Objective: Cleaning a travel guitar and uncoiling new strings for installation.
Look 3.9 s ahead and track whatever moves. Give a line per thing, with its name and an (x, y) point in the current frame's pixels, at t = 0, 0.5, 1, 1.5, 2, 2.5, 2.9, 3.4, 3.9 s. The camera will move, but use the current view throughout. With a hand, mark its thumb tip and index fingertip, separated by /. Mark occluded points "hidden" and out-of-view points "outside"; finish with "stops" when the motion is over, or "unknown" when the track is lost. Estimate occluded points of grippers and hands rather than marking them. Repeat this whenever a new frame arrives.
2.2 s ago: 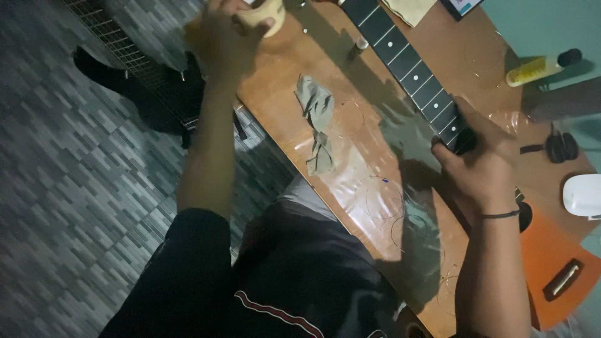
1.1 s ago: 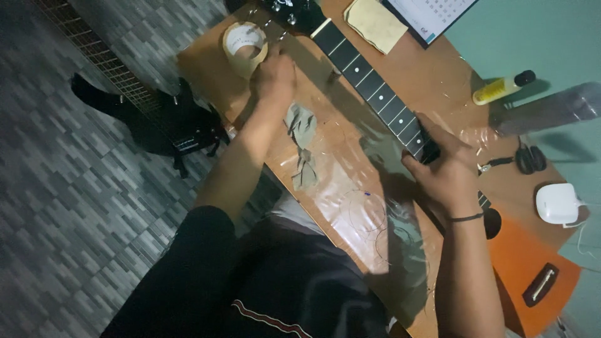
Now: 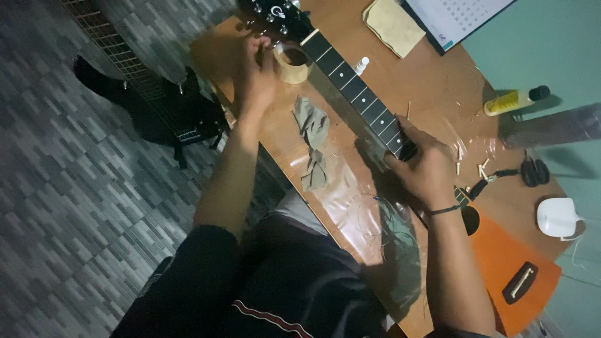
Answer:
orange travel guitar: (434, 174) (419, 165) (416, 166) (416, 170) (422, 164) stops
roll of masking tape: (292, 63) (320, 85) (318, 92) stops
left hand: (268, 46)/(266, 42) (289, 62)/(289, 64) (280, 92)/(293, 74) (314, 82)/(299, 77) (330, 89)/(309, 88) (309, 105)/(298, 96) (262, 45)/(260, 36) (277, 23)/(275, 25) (278, 23)/(271, 38)
right hand: (391, 156)/(398, 115) (378, 148)/(387, 108) (369, 142)/(381, 109) (386, 163)/(397, 129) (393, 161)/(400, 126) (391, 161)/(406, 125) (399, 162)/(415, 136) stops

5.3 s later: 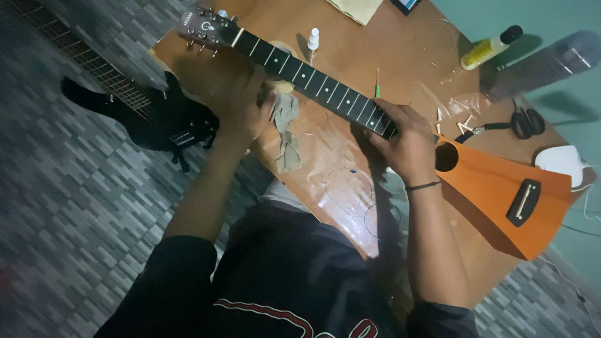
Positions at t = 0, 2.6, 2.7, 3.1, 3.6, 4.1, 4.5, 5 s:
right hand: (367, 132)/(376, 99) (385, 149)/(403, 127) (430, 160)/(447, 148) (540, 290)/(543, 289) (509, 263)/(511, 259) (507, 263)/(511, 260) (505, 257)/(511, 254) (508, 257)/(520, 254)

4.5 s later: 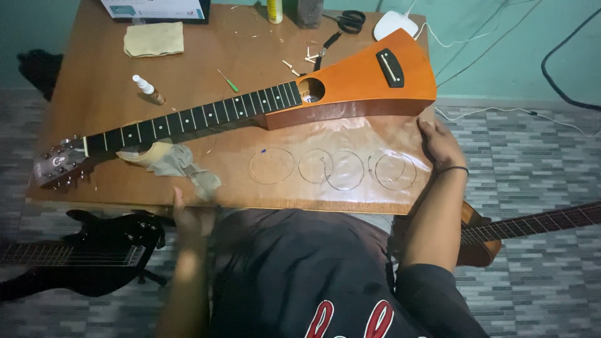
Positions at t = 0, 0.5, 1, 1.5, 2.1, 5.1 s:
left hand: (171, 188)/(199, 170) (173, 187)/(194, 165) (179, 189)/(193, 170) (182, 189)/(194, 173) (190, 197)/(195, 180) (148, 184)/(148, 185)
right hand: (411, 116)/(418, 111) (416, 115)/(426, 107) (416, 113)/(424, 106) (418, 115)/(420, 115) (417, 112)/(411, 116) (407, 146)/(413, 138)

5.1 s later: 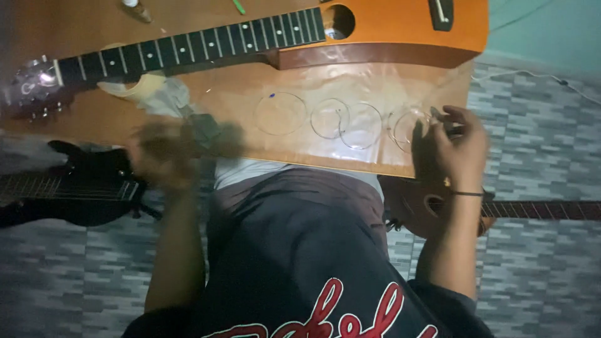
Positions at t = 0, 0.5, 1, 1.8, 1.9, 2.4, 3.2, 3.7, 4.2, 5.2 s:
coiled guitar string: (413, 131) (400, 132) (297, 158) (302, 155) (306, 157) (317, 157) (312, 168) (304, 161) (298, 142) (298, 150)
left hand: (139, 133)/(139, 134) (265, 126)/(257, 119) (210, 87)/(206, 73) (250, 154)/(243, 128) (250, 160)/(247, 132) (251, 199)/(269, 150) (278, 206)/(287, 190) (264, 175)/(272, 161) (247, 152)/(243, 136) (275, 160)/(265, 156)
right hand: (434, 119)/(442, 111) (399, 127)/(408, 115) (285, 172)/(283, 167) (327, 152)/(322, 149) (333, 149)/(327, 149) (322, 146)/(322, 148) (309, 149)/(313, 146) (316, 153)/(322, 151) (311, 153)/(316, 148) (304, 151)/(310, 150)

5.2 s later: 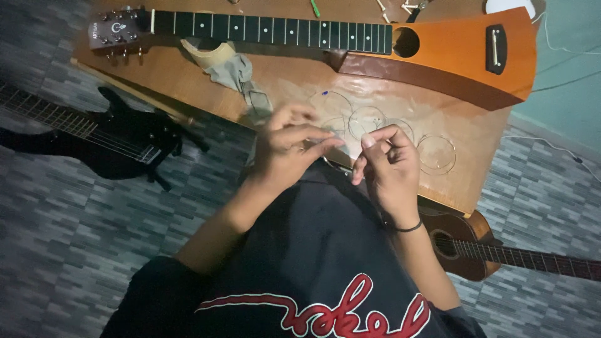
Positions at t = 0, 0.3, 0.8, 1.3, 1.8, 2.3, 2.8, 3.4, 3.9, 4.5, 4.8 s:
coiled guitar string: (344, 146) (340, 152) (325, 150) (329, 150) (339, 152) (336, 150) (339, 154) (343, 151) (323, 156) stops
left hand: (339, 139)/(332, 133) (332, 138)/(312, 137) (325, 124)/(302, 120) (316, 121)/(309, 120) (330, 170)/(326, 135) (331, 134)/(333, 133) (327, 148)/(323, 144) (341, 155)/(339, 154) (323, 131)/(309, 147) (311, 116)/(319, 134) (313, 122)/(310, 136)
right hand: (364, 138)/(368, 141) (357, 144)/(359, 143) (347, 152)/(346, 155) (357, 146)/(355, 149) (365, 144)/(364, 146) (355, 151)/(354, 152) (362, 144)/(359, 144) (367, 142)/(364, 142) (339, 161)/(332, 147) (347, 155)/(341, 143) (340, 160)/(337, 151)

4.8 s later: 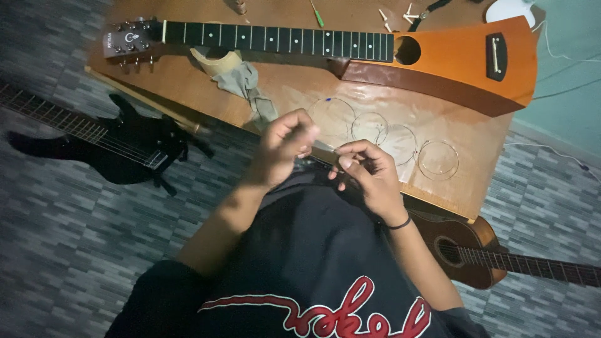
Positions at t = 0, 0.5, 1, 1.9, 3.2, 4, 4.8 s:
coiled guitar string: (321, 155) (330, 158) (334, 155) (341, 162) (352, 141) (346, 147) (337, 152)
left hand: (314, 124)/(312, 139) (333, 150)/(323, 138) (336, 136)/(342, 134) (340, 156)/(331, 140) (318, 136)/(318, 141) (329, 142)/(347, 170) (325, 134)/(339, 144)
right hand: (341, 162)/(338, 153) (346, 153)/(343, 152) (348, 152)/(345, 146) (349, 155)/(361, 167) (416, 132)/(409, 131) (392, 141)/(399, 120) (344, 164)/(345, 157)

